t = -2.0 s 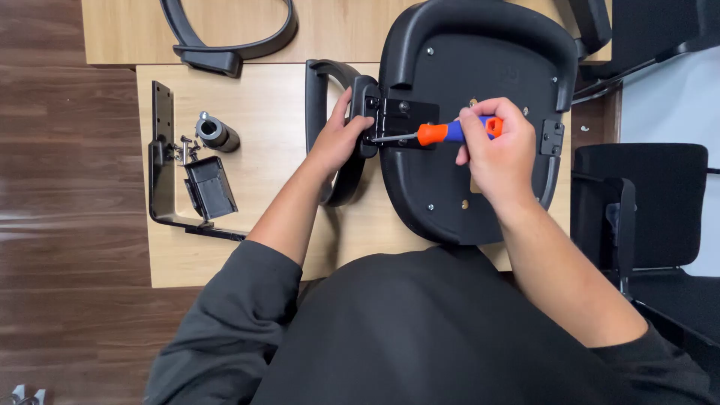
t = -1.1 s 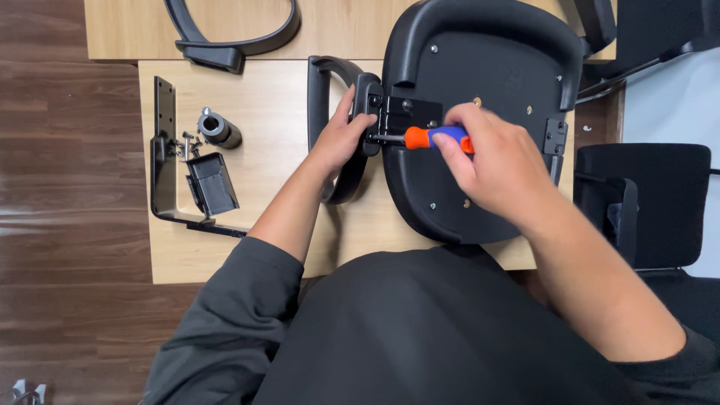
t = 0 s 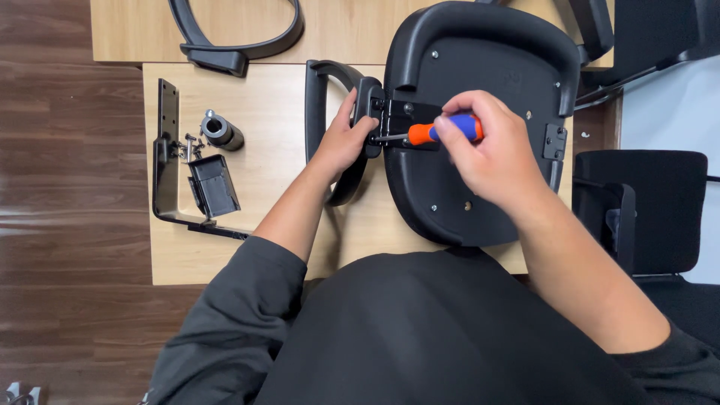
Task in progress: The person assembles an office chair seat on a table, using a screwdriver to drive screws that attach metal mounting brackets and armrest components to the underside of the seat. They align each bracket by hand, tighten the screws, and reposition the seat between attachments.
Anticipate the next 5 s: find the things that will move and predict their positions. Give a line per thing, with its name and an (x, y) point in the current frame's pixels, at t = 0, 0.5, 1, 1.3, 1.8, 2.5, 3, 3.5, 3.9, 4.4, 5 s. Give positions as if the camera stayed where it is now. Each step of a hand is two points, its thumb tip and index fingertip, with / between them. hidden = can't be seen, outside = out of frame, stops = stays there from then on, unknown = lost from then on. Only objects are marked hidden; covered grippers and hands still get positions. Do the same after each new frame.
orange and blue screwdriver: (430, 133) (434, 133) (432, 136) (434, 123) (436, 138) (438, 140) (471, 139) hidden hidden hidden hidden
black chair seat: (481, 124) (481, 124) (481, 124) (481, 124) (481, 124) (481, 124) (481, 124) (474, 131) (474, 136) (464, 139) (467, 133)
left hand: (373, 120)/(357, 88) (374, 123)/(356, 88) (372, 124)/(355, 88) (373, 125)/(356, 87) (373, 125)/(356, 88) (372, 125)/(353, 87) (373, 127)/(355, 91) (370, 132)/(350, 95) (367, 136)/(349, 100) (363, 150)/(349, 110) (357, 155)/(344, 112)
right hand: (442, 127)/(447, 116) (453, 128)/(452, 107) (451, 124)/(456, 105) (461, 136)/(456, 103) (455, 120)/(458, 111) (449, 144)/(460, 116) (454, 54)/(458, 70) (390, 69)/(420, 53) (391, 56)/(389, 22) (454, 61)/(426, 40) (450, 59)/(430, 29)

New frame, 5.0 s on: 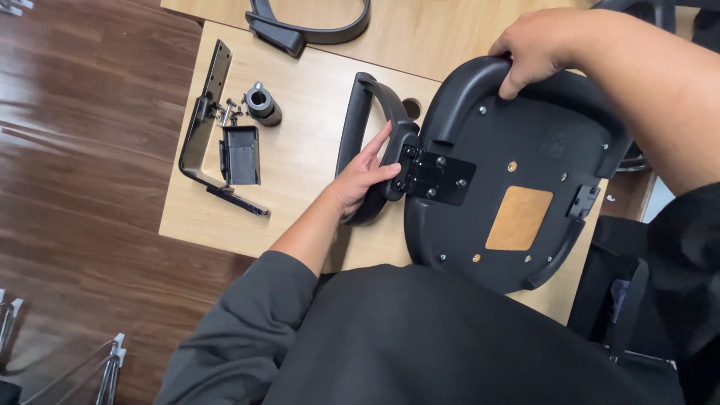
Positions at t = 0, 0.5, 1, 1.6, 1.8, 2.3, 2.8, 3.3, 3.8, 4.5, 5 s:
orange and blue screwdriver: hidden hidden hidden hidden hidden hidden hidden hidden hidden (612, 29) (624, 17)
black chair seat: (512, 174) (512, 176) (538, 166) (538, 166) (538, 166) (538, 166) (538, 166) (538, 166) (538, 166) (523, 182) (518, 178)
left hand: (398, 169)/(394, 124) (408, 167)/(392, 122) (412, 157)/(398, 111) (415, 156)/(402, 110) (416, 154)/(403, 110) (416, 153)/(404, 109) (416, 154)/(405, 110) (416, 154)/(403, 109) (415, 158)/(404, 113) (415, 164)/(404, 118) (403, 152)/(399, 126)
right hand: (510, 98)/(497, 64) (505, 88)/(495, 48) (586, 64)/(576, 76) (595, 69)/(582, 81) (589, 76)/(580, 87) (514, 152)/(525, 124) (523, 157)/(525, 123) (514, 135)/(532, 105) (569, 92)/(563, 85) (506, 90)/(470, 52) (510, 96)/(482, 73)

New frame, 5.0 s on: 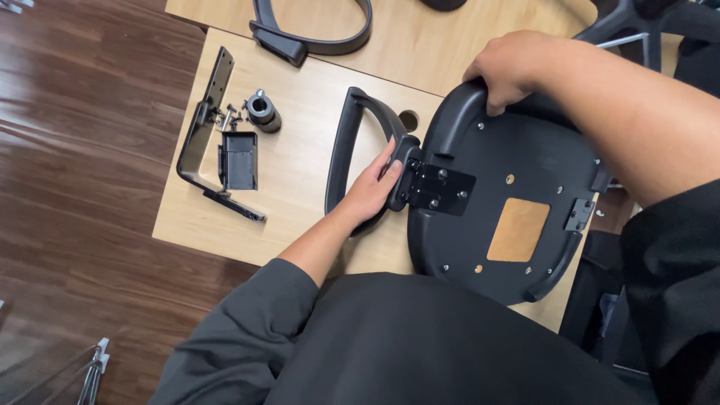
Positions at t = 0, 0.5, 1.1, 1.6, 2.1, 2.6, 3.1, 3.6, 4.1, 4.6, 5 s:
orange and blue screwdriver: (608, 44) (609, 45) (626, 42) (629, 41) (616, 39) (540, 87) (498, 189) (491, 197) (476, 198) (481, 199) (486, 192)
black chair seat: (510, 192) (507, 193) (508, 191) (508, 190) (508, 189) (525, 181) stops
black loop armrest: (369, 155) (379, 159) (376, 146) (374, 167) (375, 164) (374, 167) (381, 163) stops
left hand: (399, 164)/(395, 139) (399, 161)/(396, 134) (403, 159)/(394, 125) (399, 157)/(387, 130) (418, 173)/(392, 128) (414, 169)/(392, 124) (419, 162)/(397, 118) stops
right hand: (502, 113)/(476, 91) (501, 112)/(470, 85) (504, 113)/(471, 79) (507, 114)/(473, 79) (501, 110)/(467, 76) (525, 69)/(518, 52) (548, 168)/(544, 160) (539, 176)/(535, 171) (489, 212)/(498, 192) (502, 201)/(507, 183) (502, 197)/(508, 180)

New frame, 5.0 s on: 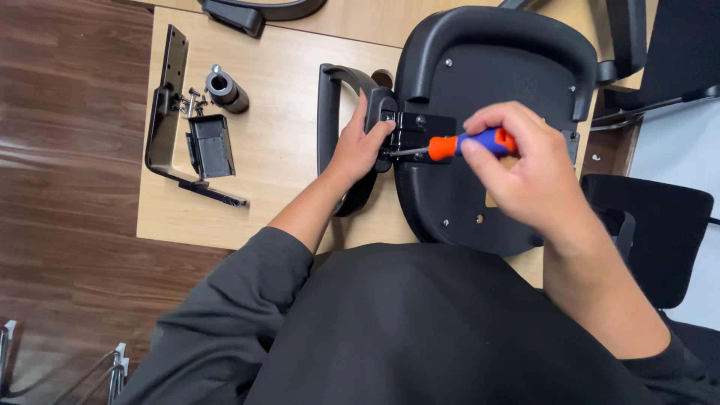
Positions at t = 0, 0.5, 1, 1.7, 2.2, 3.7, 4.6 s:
orange and blue screwdriver: (452, 146) (471, 135) (519, 57) outside outside (471, 18) hidden
black chair seat: (494, 128) (494, 128) (491, 142) (482, 138) (484, 138) (490, 151) (484, 136)
black loop armrest: (352, 135) (353, 136) (352, 141) (348, 135) (334, 118) outside outside
left hand: (390, 124)/(363, 83) (391, 126)/(363, 83) (388, 131)/(362, 86) (382, 124)/(357, 91) (358, 95)/(344, 67) (273, 29)/outside (364, 139)/(369, 148)
right hand: (469, 149)/(474, 131) (501, 128)/(507, 109) (473, 38)/outside (465, 58)/(440, 32) (466, 59)/(439, 28) (430, 83)/(424, 70) (467, 79)/(479, 52)

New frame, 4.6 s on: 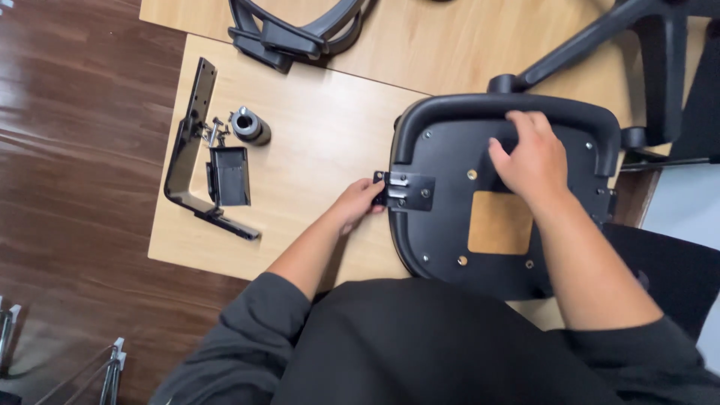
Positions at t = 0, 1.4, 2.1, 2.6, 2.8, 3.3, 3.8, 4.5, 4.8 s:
orange and blue screwdriver: hidden hidden hidden hidden (510, 274) (508, 255) (430, 177) (414, 190) (402, 173)
left hand: (383, 183)/(386, 190) (380, 199)/(372, 199) (266, 172)/(265, 170) (227, 136)/(222, 133) (229, 137)/(225, 132) (211, 127)/(210, 112) (398, 192)/(388, 184) stops
right hand: (490, 147)/(504, 122) (486, 222)/(502, 212) (482, 224)/(501, 214) (476, 227)/(494, 222) (476, 228)/(493, 224) (499, 228)/(500, 214) (444, 164)/(450, 160) (417, 183)/(427, 172) (392, 188)/(401, 179)

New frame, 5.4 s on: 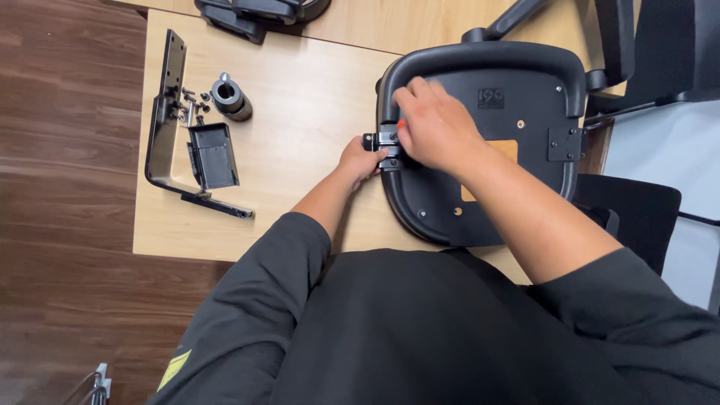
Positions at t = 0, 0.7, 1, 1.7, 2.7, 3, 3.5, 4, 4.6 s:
orange and blue screwdriver: (402, 124) (410, 116) (413, 116) (420, 117) (461, 146) (464, 146) (461, 148) (460, 149) (454, 151)
left hand: (387, 151)/(378, 146) (390, 149)/(378, 143) (387, 152)/(367, 141) (403, 147)/(403, 131) (402, 141)/(397, 128) (333, 133)/(319, 130) (280, 148)/(269, 148) (257, 136)/(247, 134) (211, 117)/(206, 119)
right hand: (405, 119)/(408, 104) (407, 119)/(411, 103) (406, 111)/(416, 96) (420, 127)/(414, 104) (473, 142)/(474, 133) (477, 142)/(476, 132) (476, 143)/(474, 135) (472, 147)/(472, 135) (461, 149)/(463, 136)

